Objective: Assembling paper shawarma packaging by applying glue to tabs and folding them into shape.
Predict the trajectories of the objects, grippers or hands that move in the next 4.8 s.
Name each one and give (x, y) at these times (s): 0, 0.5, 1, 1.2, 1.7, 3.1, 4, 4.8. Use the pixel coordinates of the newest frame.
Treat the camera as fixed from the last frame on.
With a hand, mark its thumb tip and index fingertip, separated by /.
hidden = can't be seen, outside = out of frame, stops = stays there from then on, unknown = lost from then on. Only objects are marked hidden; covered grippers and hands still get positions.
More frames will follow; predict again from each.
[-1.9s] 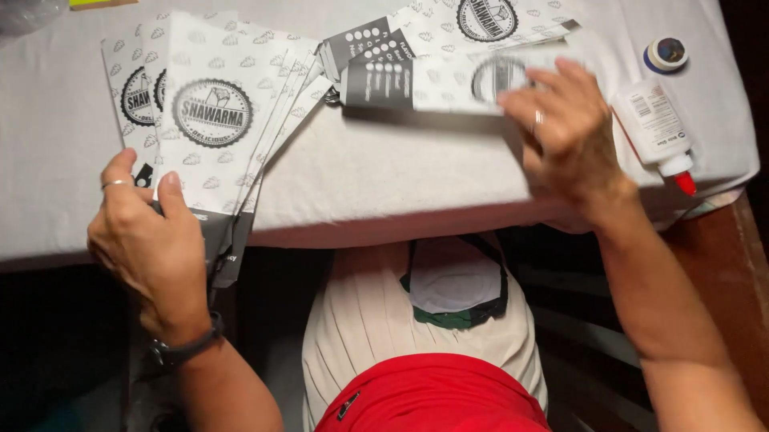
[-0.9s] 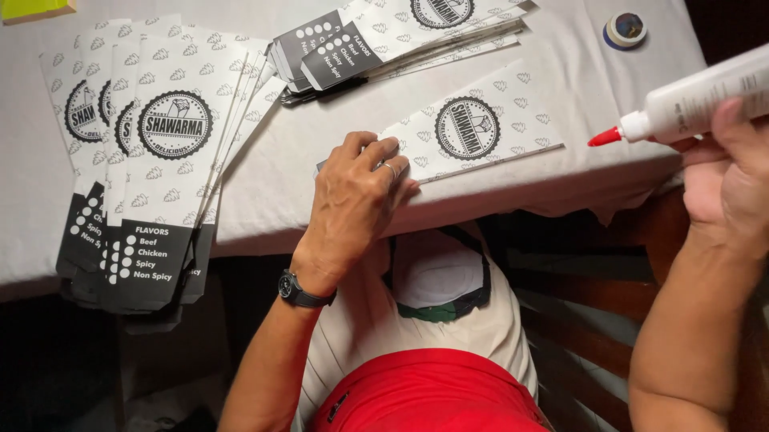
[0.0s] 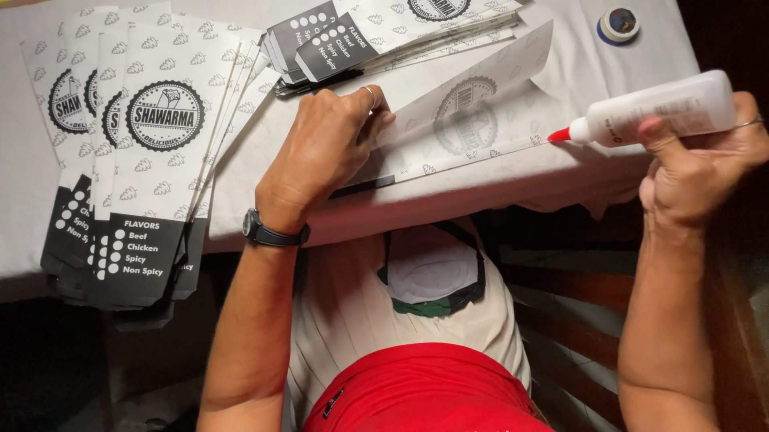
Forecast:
white glue bottle with red nozzle: (651, 113) (459, 147) (448, 118) (604, 82) (598, 96) stops
printed paper shawarma sleeve: (442, 130) (439, 110) (424, 105) (437, 129) stops
left hand: (386, 113)/(365, 123) (382, 105)/(362, 116) (385, 115)/(372, 119) (409, 177)/(379, 177) (346, 182)/(354, 178) (351, 199)/(361, 182) (389, 174)/(306, 127) (398, 177)/(395, 169)
right hand: (640, 114)/(703, 121) (456, 161)/(496, 145) (475, 125)/(474, 131) (627, 54)/(666, 55) (524, 153)/(517, 147) (452, 161)/(448, 83) (419, 248)/(414, 138) (505, 157)/(505, 150)

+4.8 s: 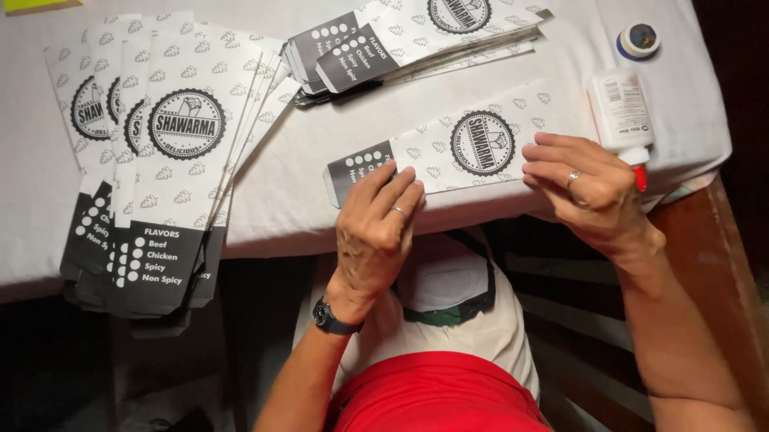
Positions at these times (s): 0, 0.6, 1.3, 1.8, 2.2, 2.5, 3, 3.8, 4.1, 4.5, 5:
white glue bottle with red nozzle: (621, 115) (621, 115) (621, 115) (621, 115) (624, 112) (709, 97) (628, 119) (572, 133) (438, 168) (571, 103) (641, 115)
printed paper shawarma sleeve: (459, 149) (456, 149) (452, 163) (187, 146) (165, 155) stops
printed paper shawarma sleeve: (434, 23) (434, 23) (434, 23) (460, 107) (469, 140) (468, 138) (464, 135) (458, 134) (452, 116) (453, 137) (452, 137)
left hand: (420, 191)/(417, 183) (427, 177)/(408, 199) (425, 203)/(412, 188) (138, 201)/(70, 186) (292, 198)/(304, 170) (422, 188)/(419, 172) (392, 145)/(383, 147) (384, 137)/(377, 149) (379, 135)/(373, 145) (413, 171)/(401, 151) (407, 175)/(408, 173)
right hand: (525, 173)/(526, 166) (528, 156)/(525, 156) (495, 86)/(502, 50) (490, 118)/(481, 113) (616, 116)/(653, 82) (694, 105)/(721, 80) (609, 124)/(669, 114) (560, 139)/(609, 131) (442, 175)/(473, 153) (597, 92)/(642, 78) (516, 155)/(512, 142)

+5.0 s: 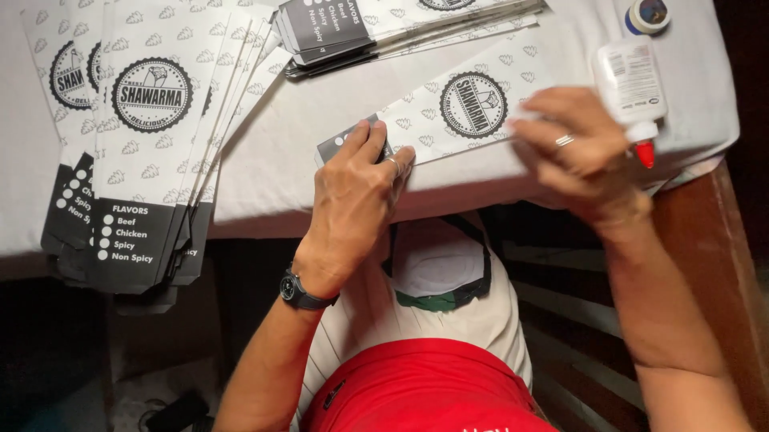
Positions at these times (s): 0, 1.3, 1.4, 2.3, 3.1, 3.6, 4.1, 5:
white glue bottle with red nozzle: (632, 91) (632, 91) (632, 91) (632, 91) (632, 91) (632, 91) (720, 70) (693, 84)
printed paper shawarma sleeve: (451, 116) (456, 115) (456, 114) (442, 116) (206, 95) (180, 109) stops
printed paper shawarma sleeve: (415, 7) (415, 7) (415, 7) (415, 7) (460, 24) (474, 100) (472, 101) (472, 93)
left hand: (403, 156)/(404, 154) (461, 138)/(468, 93) (470, 124)/(452, 80) (352, 163)/(328, 108) (128, 139)/(78, 76) (315, 146)/(331, 98) (412, 151)/(412, 135) (392, 98)/(381, 110)
right hand: (516, 137)/(512, 123) (486, 97)/(476, 46) (487, 97)/(479, 45) (571, 120)/(528, 63) (512, 49)/(491, 40) (582, 82)/(571, 78) (711, 88)/(747, 43) (670, 89)/(744, 99)

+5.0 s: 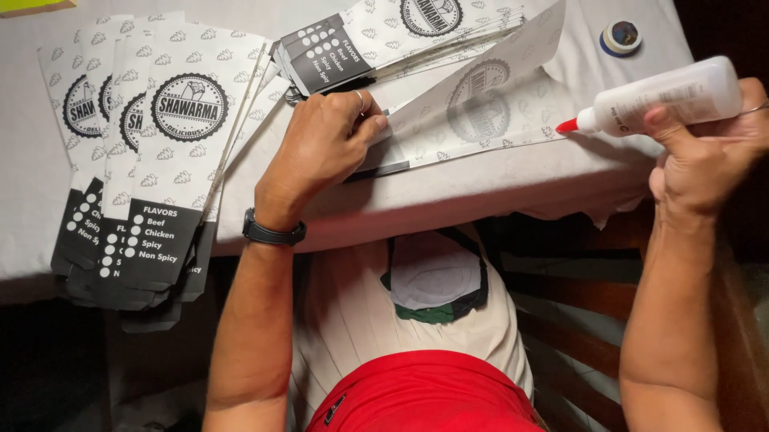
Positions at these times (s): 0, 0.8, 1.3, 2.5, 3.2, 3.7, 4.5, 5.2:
white glue bottle with red nozzle: (658, 101) (389, 142) (608, 106) (612, 104) (612, 104) (613, 105) (680, 103) (604, 121)
printed paper shawarma sleeve: (457, 113) (449, 80) (449, 118) (440, 194) (142, 117) (135, 126) stops
printed paper shawarma sleeve: hidden hidden hidden (448, 114) (453, 117) (428, 134) (437, 120) (442, 131)
left hand: (381, 119)/(372, 131) (372, 115)/(365, 129) (400, 162)/(401, 154) (397, 212)/(383, 212) (42, 206)/(59, 237) (347, 181)/(339, 159) (380, 152)/(371, 168) (388, 125)/(367, 140)
right hand: (642, 105)/(710, 113) (400, 153)/(432, 140) (623, 93)/(671, 53) (439, 205)/(446, 191) (488, 160)/(482, 132) (607, 106)/(662, 74) (712, 100)/(734, 75) (590, 125)/(641, 127)

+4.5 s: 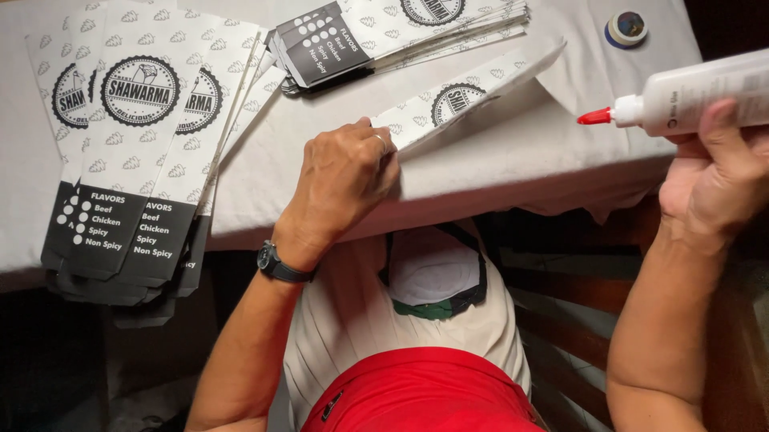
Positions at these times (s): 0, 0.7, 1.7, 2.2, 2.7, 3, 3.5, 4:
white glue bottle with red nozzle: (691, 98) (613, 116) (421, 152) (607, 82) (600, 101) stops
printed paper shawarma sleeve: (441, 114) (445, 126) (434, 96) (436, 120) (413, 128) stops
left hand: (382, 147)/(373, 164) (390, 120)/(368, 135) (377, 100)/(353, 125) (400, 167)/(393, 158) (374, 170)/(366, 168) (322, 178)/(332, 177) (321, 178)/(330, 180) (338, 175)/(341, 182)
right hand: (724, 95)/(746, 70) (598, 121)/(650, 123) (418, 168)/(454, 150) (621, 73)/(654, 58) (509, 145)/(501, 137) (499, 144)/(494, 140) (497, 138)/(497, 139) (498, 136)/(491, 137)

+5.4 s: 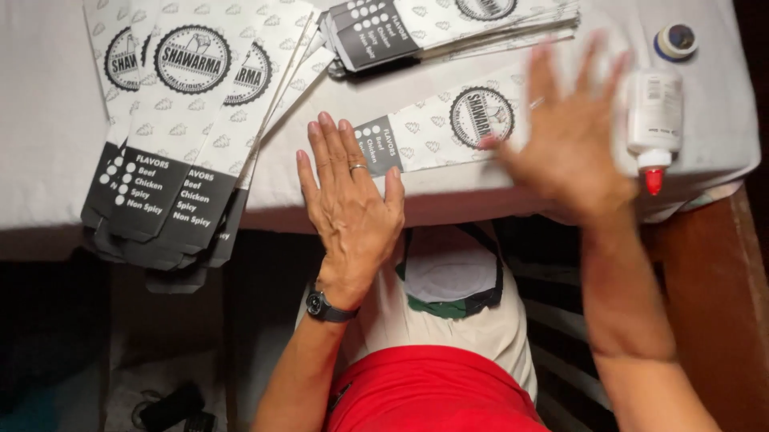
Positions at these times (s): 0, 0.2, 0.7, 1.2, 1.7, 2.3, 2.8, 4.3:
white glue bottle with red nozzle: (655, 119) (655, 119) (655, 119) (655, 119) (655, 119) (655, 119) (655, 119) (740, 99)
printed paper shawarma sleeve: (457, 126) (456, 124) (453, 126) (456, 123) (456, 121) (455, 122) (455, 148) (195, 62)
printed paper shawarma sleeve: (455, 10) (455, 10) (455, 10) (455, 10) (455, 10) (455, 10) outside (511, 122)
left hand: (391, 169)/(341, 121) (388, 170)/(341, 115) (404, 170)/(410, 137) (409, 162)/(411, 161) (410, 160)/(410, 161) (429, 180)/(423, 162) (405, 186)/(409, 196) (424, 169)/(421, 141)
right hand: (468, 140)/(540, 41) (454, 227)/(464, 125) (543, 105)/(540, 91) (530, 143)/(534, 143) (531, 143)/(533, 142) (543, 180)/(548, 150) (502, 43)/(497, 5) (749, 106)/(759, 92)

